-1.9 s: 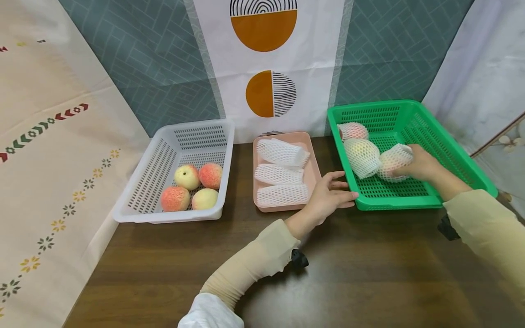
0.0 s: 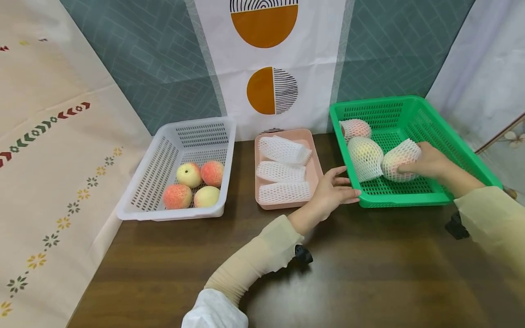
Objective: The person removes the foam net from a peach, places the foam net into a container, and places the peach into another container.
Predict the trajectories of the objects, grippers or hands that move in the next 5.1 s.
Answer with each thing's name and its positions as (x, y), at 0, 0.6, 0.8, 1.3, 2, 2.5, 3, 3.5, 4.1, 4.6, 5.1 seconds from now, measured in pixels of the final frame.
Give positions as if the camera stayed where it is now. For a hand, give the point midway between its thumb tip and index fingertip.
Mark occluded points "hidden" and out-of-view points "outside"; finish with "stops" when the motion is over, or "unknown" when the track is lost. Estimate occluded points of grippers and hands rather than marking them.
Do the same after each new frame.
red and yellow peach: (399, 164) (405, 162) (407, 160) (411, 155) (396, 149) (365, 158) (346, 169) (331, 178) (316, 209) (307, 235) (306, 241)
white foam net: (402, 160) (410, 159) (413, 156) (419, 151) (404, 146) (372, 155) (353, 167) (339, 176) (323, 206) (312, 235) (311, 240)
left hand: (352, 180) (353, 179) (352, 179) (350, 178) (340, 158) (343, 163) (339, 170) (326, 180) (309, 210) (300, 231) (301, 236)
right hand: (406, 158) (414, 157) (414, 157) (421, 151) (405, 146) (378, 152) (357, 163) (344, 179) (329, 200) (317, 232) (315, 240)

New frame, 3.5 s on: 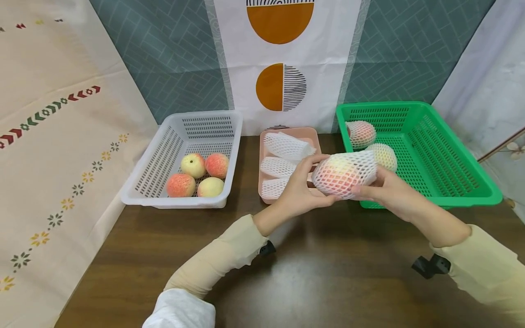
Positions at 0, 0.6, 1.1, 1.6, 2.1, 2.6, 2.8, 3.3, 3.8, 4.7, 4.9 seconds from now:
red and yellow peach: (337, 176) (320, 206) (309, 230) (308, 236) (307, 235) (311, 233) (312, 232) (312, 233) (311, 236) (306, 239) (304, 238)
white foam net: (345, 174) (327, 203) (314, 230) (313, 236) (311, 235) (316, 233) (316, 232) (315, 233) (315, 235) (311, 238) (311, 237)
left hand: (332, 178) (313, 206) (302, 226) (303, 232) (292, 223) (290, 232) (292, 232) (294, 229) (296, 233) stops
right hand: (349, 178) (334, 197) (319, 228) (317, 236) (312, 234) (318, 232) (319, 232) (319, 235) (318, 236) (316, 249) (316, 249)

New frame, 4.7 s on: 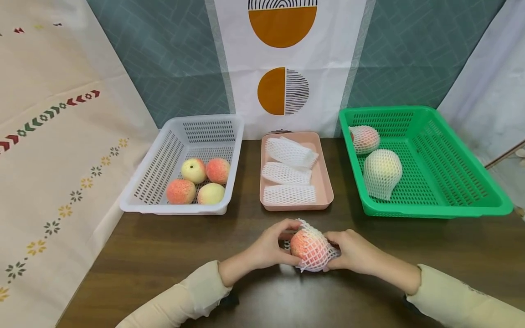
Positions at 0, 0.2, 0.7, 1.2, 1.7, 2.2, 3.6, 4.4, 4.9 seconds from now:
red and yellow peach: (308, 248) (306, 247) (303, 246) (297, 243) (291, 233) (277, 217) (209, 167) (195, 170) (197, 171)
white foam net: (314, 247) (313, 246) (312, 247) (312, 244) (312, 234) (308, 218) (291, 168) (287, 174) (286, 180)
left hand: (300, 244) (300, 244) (302, 248) (296, 242) (289, 232) (277, 218) (204, 166) (191, 167) (193, 169)
right hand: (318, 258) (319, 259) (318, 253) (325, 248) (330, 235) (332, 213) (309, 168) (299, 172) (295, 178)

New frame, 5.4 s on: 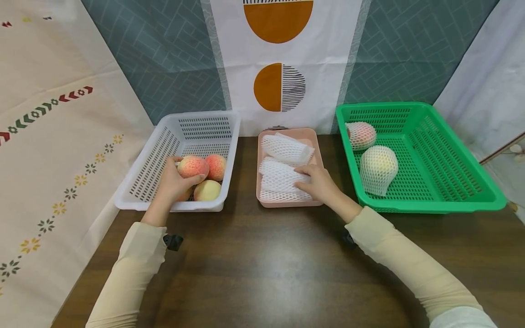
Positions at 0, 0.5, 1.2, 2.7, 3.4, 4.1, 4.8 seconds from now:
left hand: (189, 167) (188, 157) (211, 155) (320, 158) (351, 172) (355, 177) (355, 177)
right hand: (293, 176) (295, 176) (307, 163) (386, 137) (396, 146) (386, 159) (376, 162)

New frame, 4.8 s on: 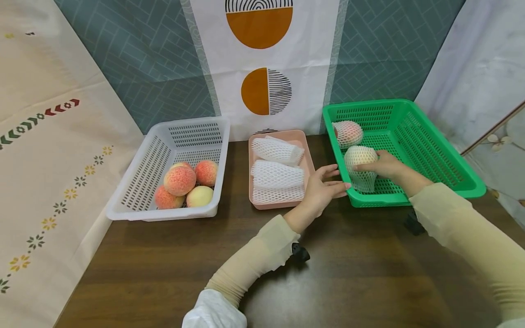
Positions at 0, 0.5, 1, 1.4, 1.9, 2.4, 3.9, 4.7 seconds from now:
pale yellow peach: (361, 162) (358, 161) (359, 162) (360, 163) (361, 159) (364, 152) (358, 150) (338, 170)
white foam net: (361, 169) (359, 167) (361, 168) (364, 170) (365, 164) (366, 157) (359, 154) (339, 171)
left hand: (342, 174) (343, 175) (343, 175) (344, 175) (343, 176) (343, 176) (325, 166) (312, 163)
right hand: (363, 159) (359, 160) (362, 161) (364, 161) (364, 154) (365, 147) (359, 145) (339, 165)

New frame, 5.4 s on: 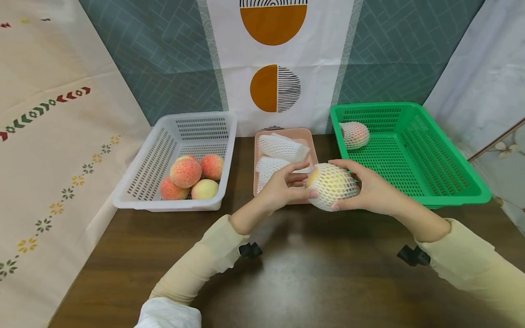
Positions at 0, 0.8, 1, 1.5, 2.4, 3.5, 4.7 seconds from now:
pale yellow peach: (331, 186) (320, 209) (318, 218) (312, 230) stops
white foam net: (332, 187) (322, 210) (319, 219) (313, 232) (313, 234) (315, 234) (319, 239)
left hand: (311, 177) (302, 205) (300, 214) (295, 229) (290, 224) (296, 229) (306, 231)
right hand: (328, 183) (316, 207) (314, 216) (307, 231) (310, 229) (316, 232) (322, 235)

